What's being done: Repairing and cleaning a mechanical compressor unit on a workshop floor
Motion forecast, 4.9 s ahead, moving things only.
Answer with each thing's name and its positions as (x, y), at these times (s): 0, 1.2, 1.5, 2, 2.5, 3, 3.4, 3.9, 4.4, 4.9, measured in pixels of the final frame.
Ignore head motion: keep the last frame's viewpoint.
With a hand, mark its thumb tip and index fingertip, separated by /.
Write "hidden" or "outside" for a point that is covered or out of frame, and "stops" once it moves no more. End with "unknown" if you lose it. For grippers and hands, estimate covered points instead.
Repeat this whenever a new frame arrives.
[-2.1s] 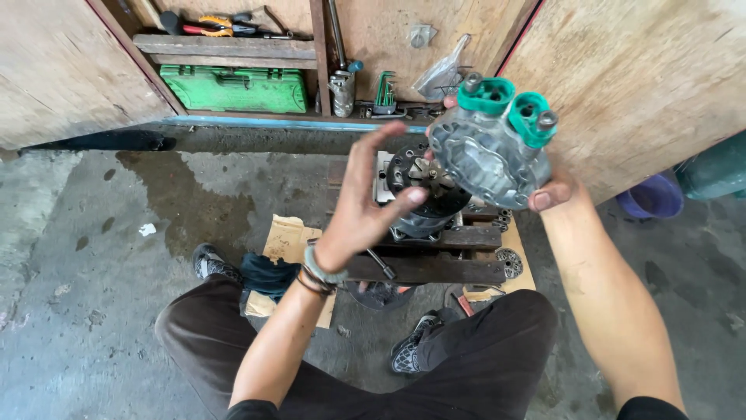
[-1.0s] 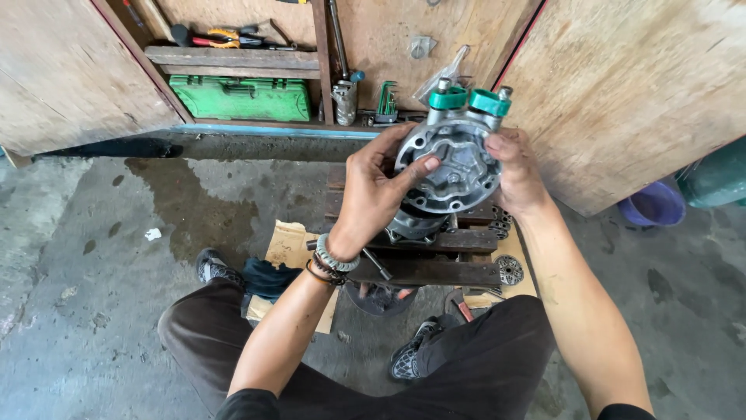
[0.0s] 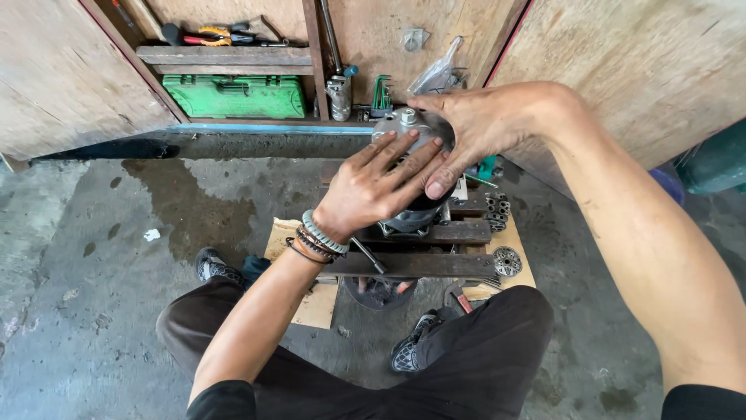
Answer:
silver compressor head cover with green port caps: (414, 146) (414, 140) (430, 128) (431, 150) (421, 165) stops
left hand: (420, 175)/(439, 156) (371, 141)/(395, 138) (366, 153)/(379, 129) (366, 163)/(356, 137) (379, 175)/(372, 132) (394, 208)/(392, 132) (403, 214)/(395, 134) (411, 207)/(396, 134) (410, 207)/(401, 135) (414, 219)/(401, 133)
right hand: (439, 205)/(415, 98) (440, 202)/(397, 87) (451, 194)/(412, 80) (448, 206)/(417, 105) (440, 219)/(404, 121) (431, 228)/(406, 127) (430, 231)/(406, 127) (433, 233)/(410, 126) (432, 234)/(413, 124) (418, 231)/(414, 124)

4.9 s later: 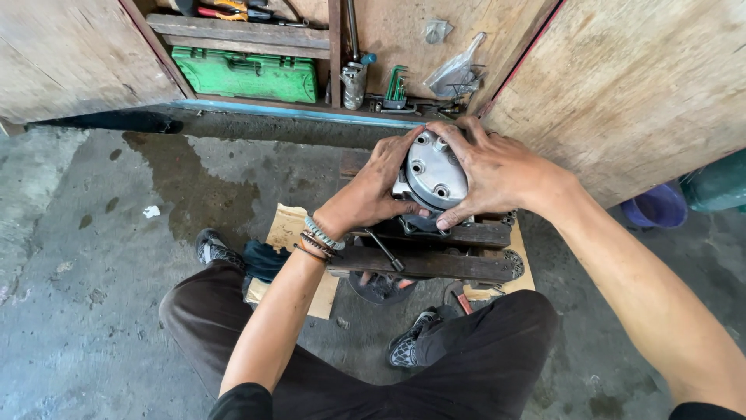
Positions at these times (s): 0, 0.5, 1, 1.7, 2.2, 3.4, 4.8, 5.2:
silver compressor head cover with green port caps: (438, 168) (438, 170) (440, 173) (438, 172) (441, 173) (438, 174) (440, 174) (456, 169)
left hand: (428, 220)/(421, 129) (427, 220)/(421, 130) (426, 221)/(421, 132) (429, 222)/(414, 135) (424, 218)/(414, 138) (421, 215)/(419, 139) (429, 214)/(419, 139) (436, 173)/(422, 135)
right hand: (434, 233)/(436, 122) (437, 234)/(438, 127) (447, 233)/(433, 132) (440, 228)/(431, 129) (449, 233)/(430, 133) (460, 234)/(418, 139) (448, 238)/(425, 141) (471, 153)/(469, 110)

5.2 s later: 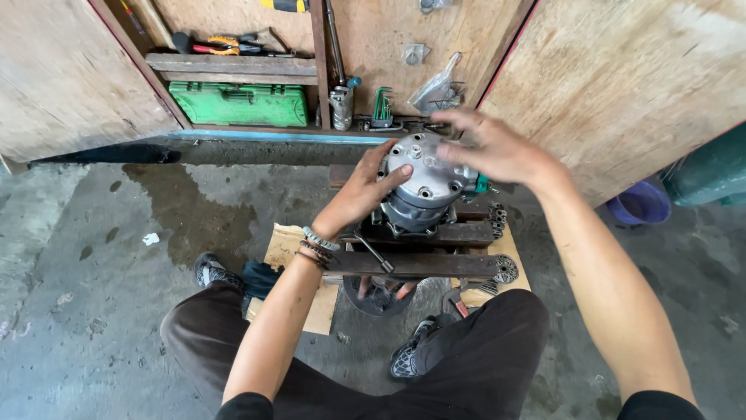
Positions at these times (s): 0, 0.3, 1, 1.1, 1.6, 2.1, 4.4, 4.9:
left hand: (408, 171)/(396, 140) (406, 173)/(396, 144) (352, 193)/(349, 191) (330, 200)/(330, 205) (254, 229)/(264, 227) (249, 243)/(250, 256) (250, 243)/(252, 267) (271, 274)/(285, 279)
right hand: (435, 150)/(432, 115) (444, 175)/(444, 133) (520, 203)/(507, 216) (503, 218)/(500, 223) (477, 238)/(475, 238) (464, 251)/(462, 255) (342, 349)/(351, 327) (289, 299)/(290, 281)

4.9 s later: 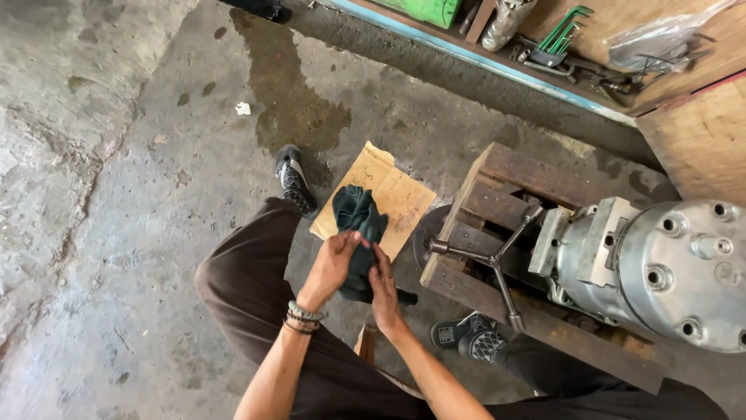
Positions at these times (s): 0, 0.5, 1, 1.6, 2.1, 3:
dark teal rag: (361, 241) (346, 284) (409, 380) outside outside outside
left hand: (358, 238)/(372, 248) (347, 300)/(354, 245) (329, 315)/(332, 296) outside outside (457, 334)/(449, 322)
right hand: (367, 269)/(373, 242) (375, 269)/(348, 283) outside/(491, 359) outside outside outside

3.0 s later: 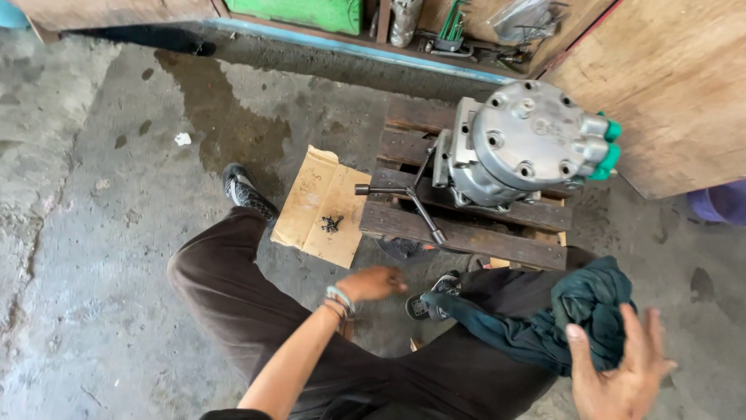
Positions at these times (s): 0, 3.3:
left hand: (405, 287)/(400, 281) (334, 236)/(334, 229)
right hand: (568, 337)/(617, 315) (381, 326)/(380, 318)

